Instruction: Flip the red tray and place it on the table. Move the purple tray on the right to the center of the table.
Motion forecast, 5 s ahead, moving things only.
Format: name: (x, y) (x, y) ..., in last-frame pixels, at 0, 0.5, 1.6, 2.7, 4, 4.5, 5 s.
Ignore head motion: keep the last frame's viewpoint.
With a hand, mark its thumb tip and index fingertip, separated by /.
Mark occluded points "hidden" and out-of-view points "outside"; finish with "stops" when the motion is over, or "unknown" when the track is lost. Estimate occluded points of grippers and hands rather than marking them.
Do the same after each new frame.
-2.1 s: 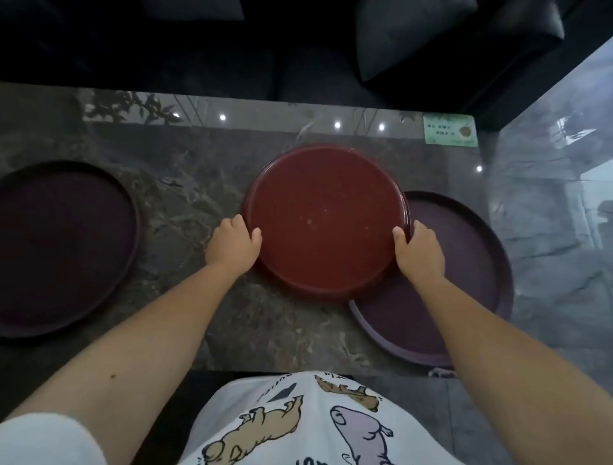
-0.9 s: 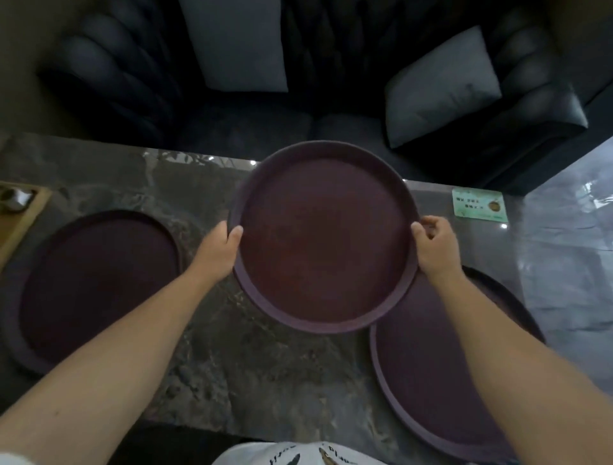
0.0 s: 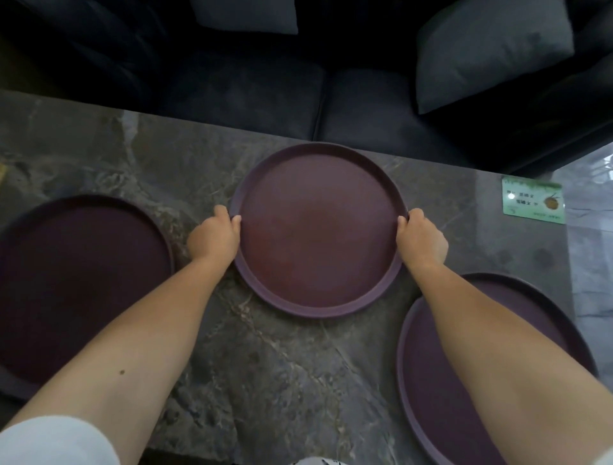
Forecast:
round purple tray: (496, 376) (496, 376) (496, 376) (485, 374) (428, 314) (334, 253) (320, 229)
left hand: (235, 215)/(220, 222) (233, 216)/(218, 222) (365, 329)/(363, 284) (419, 348)/(395, 314) (326, 292)/(299, 303) (251, 228)/(220, 228) (249, 208)/(220, 207)
right hand: (404, 217)/(413, 223) (402, 215)/(415, 218) (450, 351)/(482, 319) (579, 403)/(605, 393) (534, 310)/(554, 307) (417, 250)/(446, 249) (390, 228)/(417, 234)

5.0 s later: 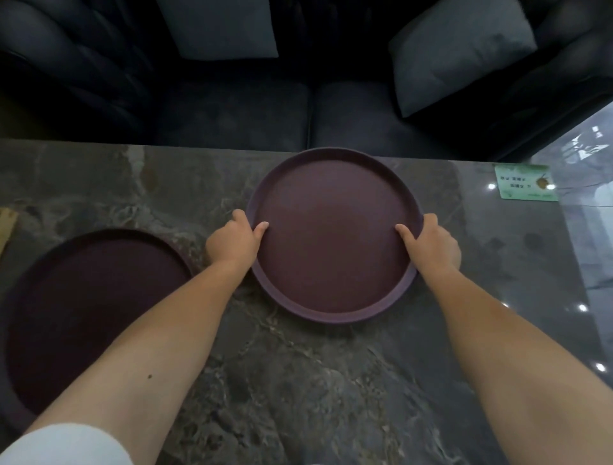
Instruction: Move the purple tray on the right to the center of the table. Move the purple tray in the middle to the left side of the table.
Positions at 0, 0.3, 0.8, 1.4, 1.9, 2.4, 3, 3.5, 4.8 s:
round purple tray: (333, 235) (333, 236) (332, 237) (272, 269) (137, 340) (84, 352) (89, 339) (92, 337) (99, 332)
left hand: (264, 223)/(235, 225) (265, 222)/(238, 226) (258, 223)/(232, 230) (174, 287)/(151, 305) (26, 386)/(8, 414) outside (4, 367)/outside (3, 365)/outside outside
right hand: (401, 225)/(426, 227) (398, 225)/(424, 227) (397, 222)/(423, 225) (343, 220)/(370, 209) (211, 263)/(246, 247) (166, 288)/(201, 275) (168, 283)/(200, 272) (169, 282)/(203, 266) (173, 273)/(209, 267)

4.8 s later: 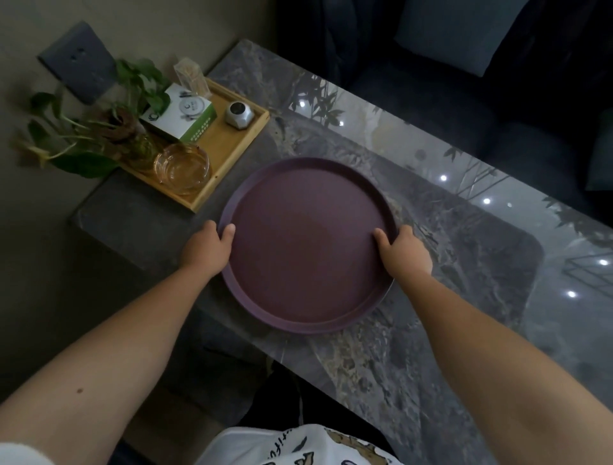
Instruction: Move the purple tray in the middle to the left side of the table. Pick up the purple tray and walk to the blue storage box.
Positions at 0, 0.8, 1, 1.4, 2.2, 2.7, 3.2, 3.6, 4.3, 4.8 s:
round purple tray: (308, 245) (366, 235) (426, 279) (563, 462) outside outside outside outside outside outside
left hand: (230, 224)/(217, 235) (288, 173)/(269, 180) (358, 200)/(337, 206) (521, 338)/(486, 326) outside outside outside outside outside outside
right hand: (378, 230)/(400, 239) (465, 248)/(487, 267) (536, 315)/(549, 340) outside outside outside outside outside outside outside

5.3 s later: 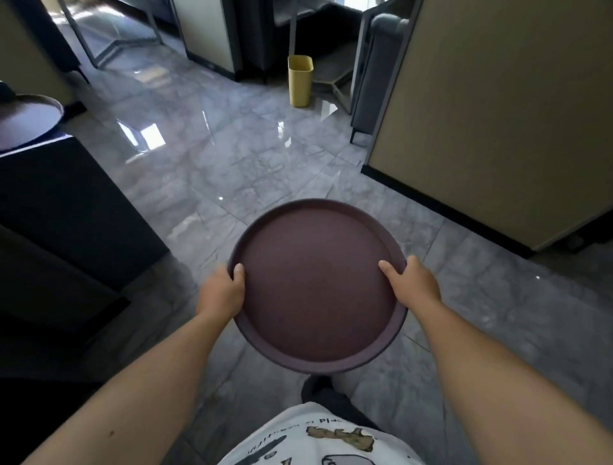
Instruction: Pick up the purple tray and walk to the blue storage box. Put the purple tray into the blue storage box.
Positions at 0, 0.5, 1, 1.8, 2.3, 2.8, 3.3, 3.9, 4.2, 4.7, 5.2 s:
round purple tray: (318, 286) (293, 186) (240, 136) (195, 84) (161, 59) (88, 57) (28, 76) (4, 108) (5, 118) stops
left hand: (239, 264)/(230, 277) (224, 178)/(218, 194) (179, 127)/(177, 143) (142, 82)/(141, 95) (111, 65)/(112, 79) (35, 67)/(38, 79) outside outside/(15, 145) outside/(14, 154) outside/(12, 155) outside/(7, 160)
right hand: (382, 261)/(403, 270) (339, 160)/(356, 168) (282, 113)/(299, 122) (228, 63)/(244, 69) (184, 35)/(199, 39) (108, 32)/(126, 36) (29, 52)/(43, 52) outside outside outside outside/(2, 96)

